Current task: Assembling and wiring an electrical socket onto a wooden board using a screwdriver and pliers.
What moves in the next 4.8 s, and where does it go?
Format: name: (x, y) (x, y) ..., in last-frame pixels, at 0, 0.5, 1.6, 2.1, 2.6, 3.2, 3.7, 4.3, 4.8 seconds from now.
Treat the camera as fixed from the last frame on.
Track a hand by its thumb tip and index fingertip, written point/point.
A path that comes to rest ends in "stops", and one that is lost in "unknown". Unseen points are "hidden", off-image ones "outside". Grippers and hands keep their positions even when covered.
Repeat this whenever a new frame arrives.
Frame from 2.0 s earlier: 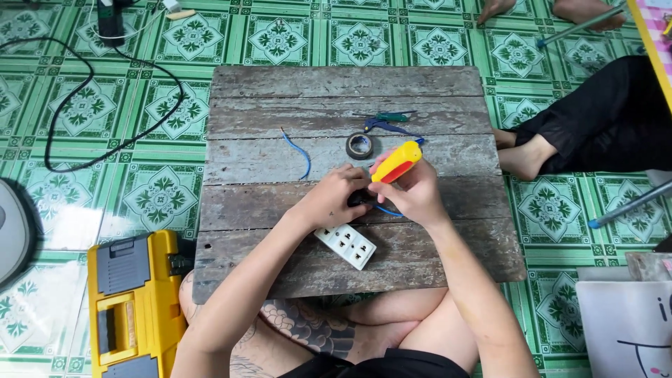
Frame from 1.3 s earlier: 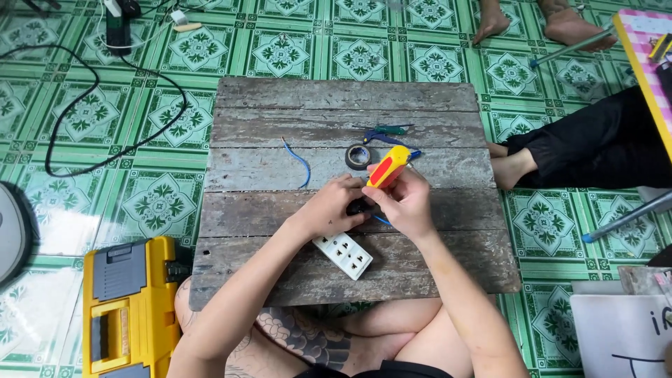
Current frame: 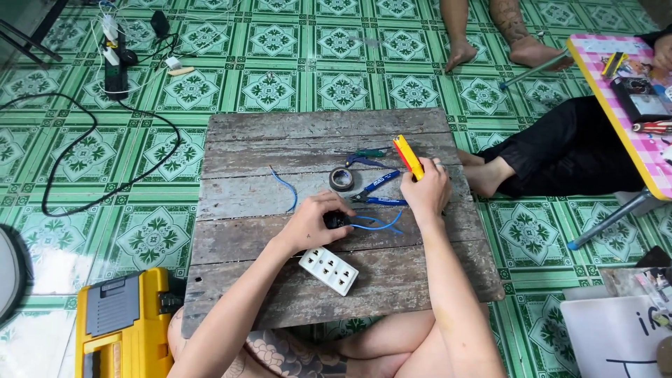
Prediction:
short blue wire: (290, 186) (290, 186) (321, 190) (325, 177) (337, 185) (346, 186) (353, 189) (315, 154) (315, 153)
white three-outlet socket: (329, 270) (329, 270) (329, 270) (329, 270) (329, 270) (329, 270) (329, 270) (330, 263) (371, 267)
black breaker with blue wires: (335, 219) (331, 221) (331, 221) (331, 221) (331, 221) (331, 221) (331, 221) (326, 231) (368, 240)
left hand: (349, 227)/(351, 215) (338, 200)/(334, 194) (309, 196)/(314, 187) (317, 194)/(321, 174) (325, 187)/(331, 184) (315, 189)/(334, 182) (316, 190)/(337, 185) (300, 171)/(307, 163) (310, 172)/(313, 158)
right hand: (410, 173)/(417, 161) (409, 174)/(417, 158) (410, 177)/(415, 161) (416, 174)/(419, 163) (382, 173)/(378, 170) (359, 194)/(359, 180) (359, 189)/(360, 186) (326, 291)/(318, 238) (374, 278)/(354, 247)

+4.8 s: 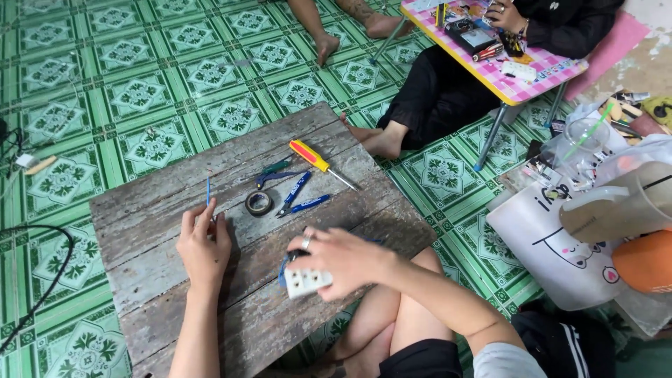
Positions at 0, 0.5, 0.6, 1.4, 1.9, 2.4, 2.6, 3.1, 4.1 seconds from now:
short blue wire: (208, 196) (208, 199) (229, 199) (255, 217) (255, 214) (257, 208) (259, 209) (257, 210) (260, 215)
white three-outlet socket: (309, 279) (296, 267) stops
black breaker with blue wires: (297, 255) (280, 227) stops
left hand: (218, 215)/(214, 200) (218, 218)/(208, 205) (229, 218)/(212, 207) (245, 223)/(250, 218) (246, 220)/(249, 217) (250, 220)/(249, 217) (246, 220)/(247, 218) (244, 221)/(246, 218) (241, 225)/(253, 217)
right hand: (321, 286)/(290, 267) (278, 257)/(264, 220) (261, 232)/(257, 202) (258, 216)/(255, 216) (262, 209)/(257, 209) (266, 199)/(266, 195) (267, 200)/(271, 198) (264, 207)/(265, 203) (267, 203)/(284, 214)

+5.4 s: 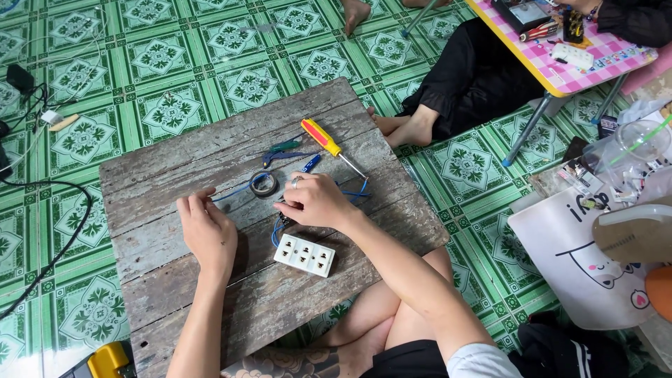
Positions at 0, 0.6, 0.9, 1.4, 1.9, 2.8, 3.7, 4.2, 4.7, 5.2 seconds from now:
short blue wire: (231, 193) (234, 196) (234, 196) (234, 196) (234, 196) (226, 203) (189, 194) (207, 201) (241, 206) (244, 210)
blue-handled cutting pliers: (310, 166) (298, 185) (296, 190) (296, 193) (297, 188) (306, 171) (305, 169) (310, 171) (288, 189) (290, 193)
white three-outlet socket: (304, 255) (303, 255) (302, 251) (264, 255) (246, 255) (216, 280) stops
black breaker with blue wires: (289, 216) (293, 209) (293, 209) (263, 216) (241, 222) (233, 236) stops
left hand: (208, 207)/(213, 193) (303, 272)/(288, 227) (305, 266)/(282, 235) (277, 245)/(252, 230) (263, 231)/(243, 216) (227, 219)/(222, 212) (182, 197)/(171, 195) (214, 201)/(209, 193) (250, 209)/(245, 200) (248, 211)/(246, 203)
right hand: (277, 201)/(303, 210) (295, 187)/(295, 182) (307, 181)/(295, 180) (307, 190)/(300, 185) (293, 193)/(303, 183) (309, 178)/(305, 173) (296, 171)/(294, 164) (300, 173)/(300, 165) (280, 193)/(278, 173) (282, 195)/(279, 177)

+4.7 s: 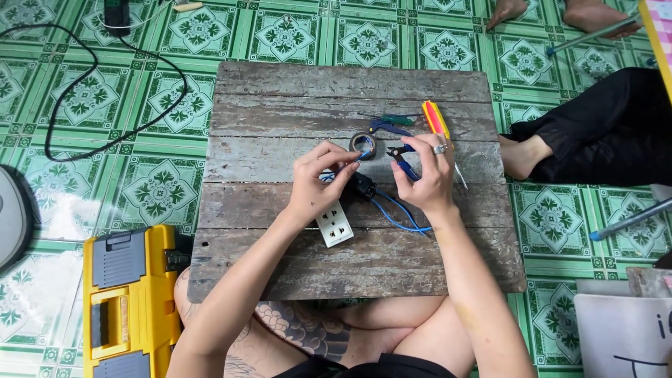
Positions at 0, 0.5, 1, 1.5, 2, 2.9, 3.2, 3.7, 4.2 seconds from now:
short blue wire: (355, 156) (357, 161) (358, 163) (365, 171) (363, 177) (318, 127) (324, 127) (349, 142) (355, 153)
blue-handled cutting pliers: (403, 161) (401, 165) (413, 170) (406, 182) (407, 187) (418, 163) (414, 161) (416, 164) (401, 165)
left hand: (359, 162)/(362, 152) (358, 165)/(362, 156) (357, 165)/(363, 159) (361, 168)/(369, 172) (360, 168)/(367, 175) (343, 148)/(328, 134) (327, 141)/(311, 114) (343, 146)/(349, 137) (353, 158)/(361, 146)
right hand: (391, 161)/(399, 140) (391, 163)/(396, 145) (396, 162)/(398, 157) (381, 170)/(381, 170) (385, 180)/(386, 182) (403, 161)/(408, 125) (398, 154)/(392, 140) (406, 166)/(411, 152) (391, 164)/(385, 150)

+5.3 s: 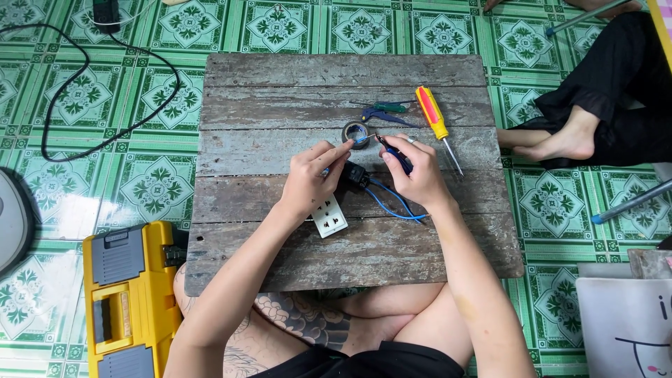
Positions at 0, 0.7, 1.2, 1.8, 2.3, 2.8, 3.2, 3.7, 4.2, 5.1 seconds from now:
short blue wire: (352, 146) (352, 144) (346, 149) (345, 151) (350, 154) (360, 141) (352, 142) (364, 158) (358, 157) (341, 148)
blue-handled cutting pliers: (396, 154) (394, 152) (391, 157) (393, 156) (396, 157) (401, 147) (398, 166) (392, 172) stops
left hand: (346, 153)/(354, 144) (343, 150)/(358, 140) (341, 154)/(355, 139) (341, 154)/(354, 141) (345, 154)/(358, 145) (345, 150)/(354, 142) (337, 144)/(345, 136) (355, 158)/(356, 163) (355, 156)/(351, 163) (335, 144)/(331, 150)
right hand: (384, 150)/(376, 141) (391, 154)/(385, 139) (383, 162)/(378, 141) (383, 162)/(380, 139) (385, 160)/(378, 144) (390, 145)/(386, 130) (390, 152)/(382, 138) (386, 157)/(378, 149) stops

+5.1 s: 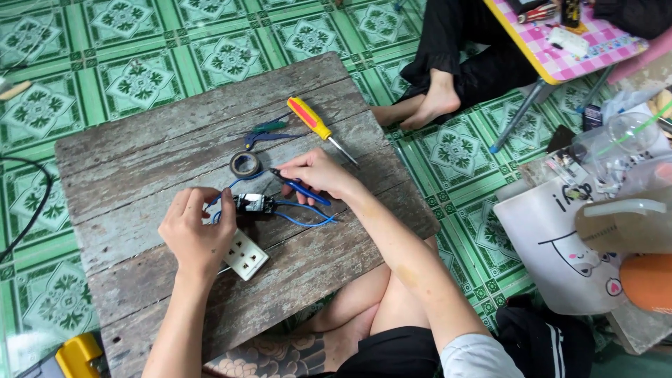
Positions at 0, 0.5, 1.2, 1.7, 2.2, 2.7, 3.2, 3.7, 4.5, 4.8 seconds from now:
short blue wire: (226, 189) (228, 182) (237, 194) stops
blue-handled cutting pliers: (299, 187) (284, 168) (278, 194) stops
left hand: (219, 188)/(216, 196) (222, 190)/(220, 184) (232, 198)/(234, 194) (230, 198)/(231, 195) (230, 198)/(234, 197) stops
right hand: (284, 173)/(277, 167) (283, 169)/(275, 156) (264, 198)/(249, 190) stops

